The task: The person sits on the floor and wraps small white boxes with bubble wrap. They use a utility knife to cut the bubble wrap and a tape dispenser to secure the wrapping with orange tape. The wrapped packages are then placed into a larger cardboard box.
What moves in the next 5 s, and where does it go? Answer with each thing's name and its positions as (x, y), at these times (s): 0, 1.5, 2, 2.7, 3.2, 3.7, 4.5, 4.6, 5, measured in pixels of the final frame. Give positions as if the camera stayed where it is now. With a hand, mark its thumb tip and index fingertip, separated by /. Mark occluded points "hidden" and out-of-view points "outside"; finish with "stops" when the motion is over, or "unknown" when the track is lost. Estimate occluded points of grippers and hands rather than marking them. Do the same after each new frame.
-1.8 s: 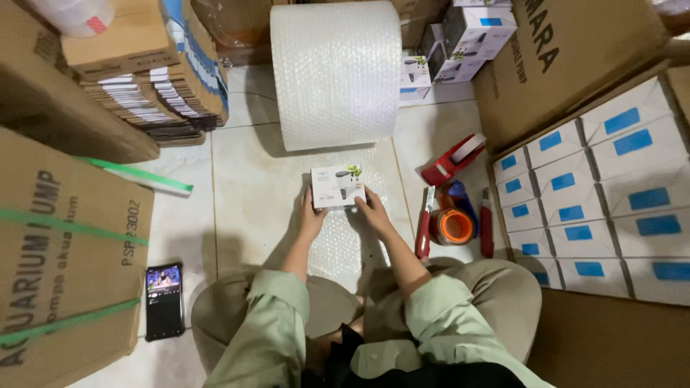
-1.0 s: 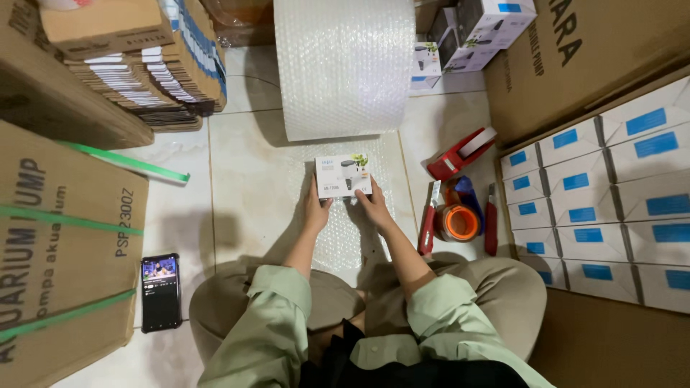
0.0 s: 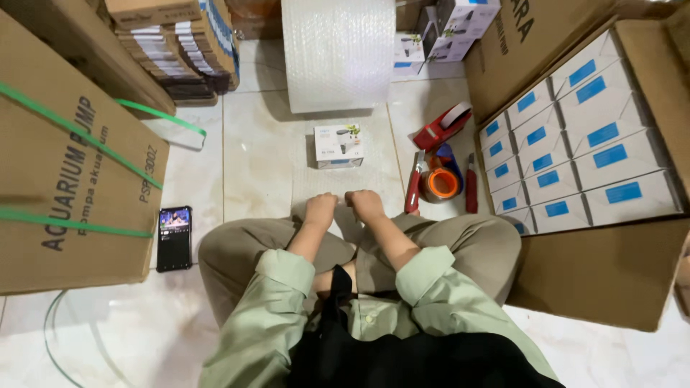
small white product box: (339, 145) (344, 177) (343, 169) (346, 168) (347, 161) stops
bubble wrap sheet: (343, 185) (340, 200) (341, 200) (340, 198) (352, 165) (343, 169) stops
left hand: (333, 205)/(333, 206) (347, 247)/(349, 246) (347, 254)/(350, 252) (349, 252)/(351, 249) (353, 176)/(350, 176) (340, 150)/(337, 149) stops
right hand: (350, 204)/(347, 201) (343, 188)/(326, 158) (348, 186)/(328, 148) (340, 195)/(328, 150) (356, 182)/(360, 179) (352, 149)/(354, 149) (354, 131)/(346, 121) (358, 124)/(347, 103) (429, 136)/(441, 137)

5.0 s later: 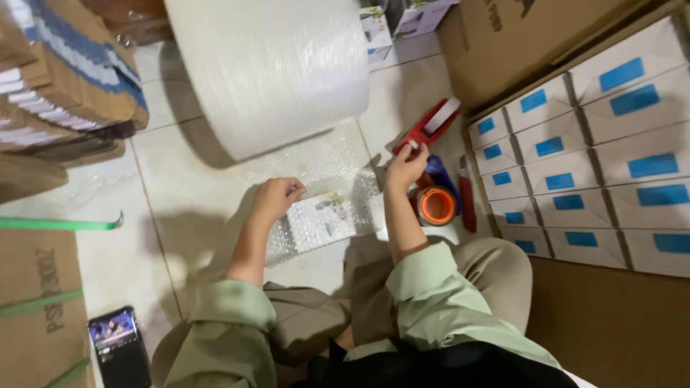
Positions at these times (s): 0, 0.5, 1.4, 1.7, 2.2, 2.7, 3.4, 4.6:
small white product box: (320, 220) (320, 220) (320, 220) (320, 220) (320, 220) (318, 220) (320, 220) (330, 257)
bubble wrap sheet: (318, 221) (322, 219) (314, 228) (312, 228) (314, 226) (316, 224) (318, 224) (320, 259)
left hand: (303, 194)/(303, 191) (303, 191)/(305, 191) (302, 196)/(305, 190) (305, 197)/(302, 190) (305, 196)/(302, 195) (303, 195)/(307, 192) (302, 200)/(313, 198) (308, 229)/(309, 227)
right hand: (409, 146)/(422, 144) (424, 140)/(422, 144) (316, 204)/(321, 202) (308, 187)/(307, 184) (309, 188)/(308, 184) (312, 199)/(315, 191) (320, 194)/(324, 185) (341, 272)/(306, 234)

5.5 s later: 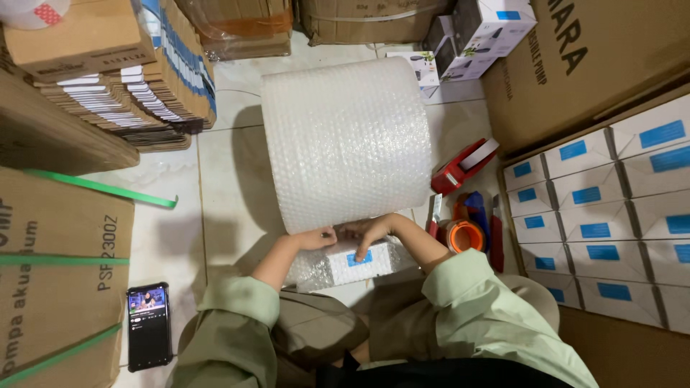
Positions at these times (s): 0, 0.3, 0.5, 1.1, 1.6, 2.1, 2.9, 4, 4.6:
small white product box: (358, 260) (358, 254) (357, 258) (352, 229) (346, 216) (356, 257) (349, 237) (358, 265) (355, 238)
large bubble wrap roll: (347, 143) (347, 143) (347, 143) (340, 124) (342, 116) (353, 142) (335, 88) stops
bubble wrap sheet: (350, 263) (353, 257) (347, 260) (347, 233) (344, 217) (352, 259) (343, 241) (356, 265) (351, 238)
left hand: (340, 242)/(338, 240) (337, 239)/(335, 242) (340, 241)/(338, 242) (329, 193)/(329, 193) (330, 192)/(331, 194) (341, 242)/(329, 236) (334, 211)/(338, 209) (349, 246)/(346, 245) (338, 203)/(340, 209)
right hand: (361, 264)/(342, 236) (369, 246)/(372, 227) (379, 248)/(373, 225) (326, 249)/(332, 220) (319, 210)/(332, 196) (327, 251)/(331, 227) (336, 267)/(337, 220) (332, 297)/(343, 265) (327, 230)/(338, 216)

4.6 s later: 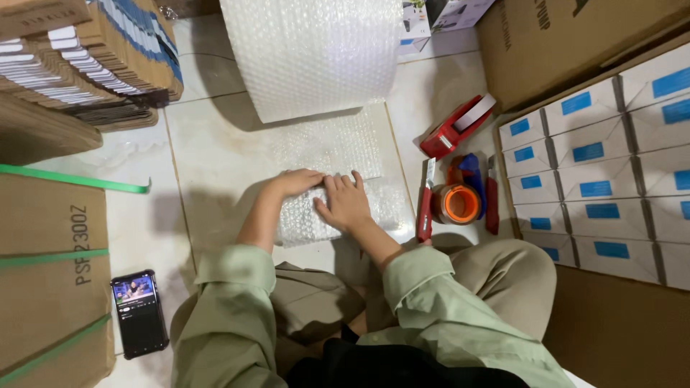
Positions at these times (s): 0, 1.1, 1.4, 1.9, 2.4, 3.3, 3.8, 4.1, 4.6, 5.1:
small white product box: (345, 210) (332, 217) (332, 217) (332, 217) (337, 232) (344, 205) (345, 227) (347, 233) (348, 226) (352, 218)
bubble wrap sheet: (341, 211) (321, 220) (321, 220) (321, 220) (332, 234) (344, 211) (348, 238) (350, 248) (355, 237) (363, 223)
red utility knife with exposed blade: (426, 202) (346, 167) (323, 165) (415, 159) stops
left hand: (325, 173)/(328, 180) (292, 173)/(287, 138) (281, 182)/(285, 164) (283, 184)/(290, 164) (296, 191)/(299, 174) (334, 184)/(331, 186) (340, 221)/(342, 221) (351, 241)/(346, 229) (341, 230)/(347, 227) (345, 227)/(347, 230)
right hand: (315, 203)/(327, 188) (357, 175)/(320, 167) (329, 168)/(326, 173) (423, 155)/(414, 145) (315, 220)/(325, 210) (331, 204)/(331, 201) (349, 229)/(349, 214) (349, 223)/(355, 223) (424, 146)/(448, 142) (429, 134)/(450, 129)

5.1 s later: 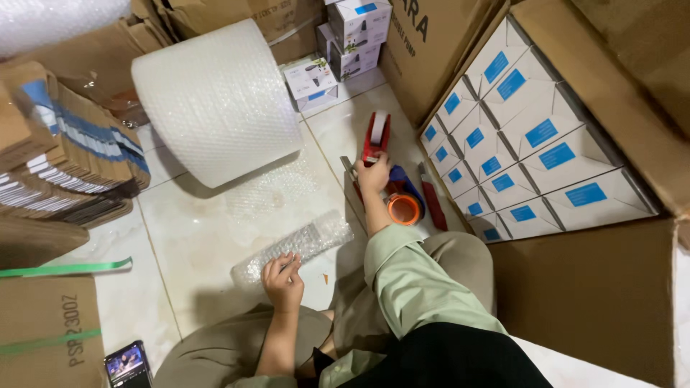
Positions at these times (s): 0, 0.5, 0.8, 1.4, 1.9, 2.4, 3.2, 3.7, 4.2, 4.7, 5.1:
small white product box: (293, 249) (295, 253) (291, 254) (285, 261) (278, 266) (268, 265) (292, 274) (299, 257) (303, 262) (304, 259) (311, 264)
bubble wrap sheet: (292, 249) (295, 252) (290, 254) (278, 270) (269, 279) (258, 274) (278, 299) (292, 264) (298, 268) (300, 269) (307, 274)
left hand: (298, 260)/(300, 262) (299, 261)/(300, 262) (295, 263)/(297, 263) (291, 266)/(295, 268) (275, 266)/(271, 272) (287, 269)/(236, 263) (317, 278)/(260, 251) (304, 265)/(283, 256) (301, 248)/(296, 250) (303, 250)/(297, 231) (312, 266)/(297, 237)
right hand: (361, 162)/(377, 154) (366, 166)/(364, 168) (347, 180)/(343, 178) (289, 248)/(298, 252) (293, 263)/(282, 249) (290, 267)/(287, 223) (285, 296)/(263, 244) (317, 251)/(312, 228) (305, 240)/(312, 239) (306, 242)/(301, 227) (314, 242)/(306, 238)

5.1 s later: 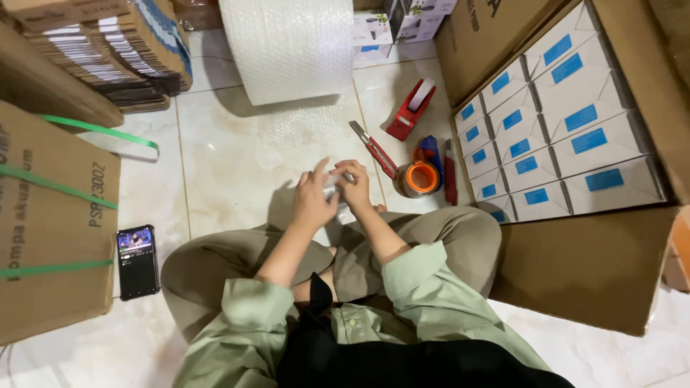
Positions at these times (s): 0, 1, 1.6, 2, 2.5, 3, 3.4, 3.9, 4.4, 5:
small white product box: (334, 192) (325, 190) (321, 193) (320, 201) (327, 197) (327, 191) (339, 210) (342, 207) (337, 206) (333, 192)
bubble wrap sheet: (334, 192) (325, 190) (321, 193) (320, 199) (327, 197) (326, 186) (339, 211) (342, 207) (339, 203) (336, 190)
left hand: (331, 198)/(327, 166) (325, 197)/(336, 191) (324, 199)/(331, 201) (326, 203)/(321, 201) (327, 200)/(320, 192) (330, 209)/(285, 173) (332, 230)/(324, 184) (326, 229)/(322, 183) (327, 229)/(324, 183) (328, 216)/(299, 186)
right hand: (337, 179)/(331, 173) (398, 129)/(395, 132) (329, 178)/(329, 180) (326, 194)/(335, 199) (332, 208)/(348, 197) (350, 203)/(350, 168) (345, 213)/(339, 160) (359, 175)/(358, 172) (335, 223)/(338, 193) (377, 195)/(374, 170)

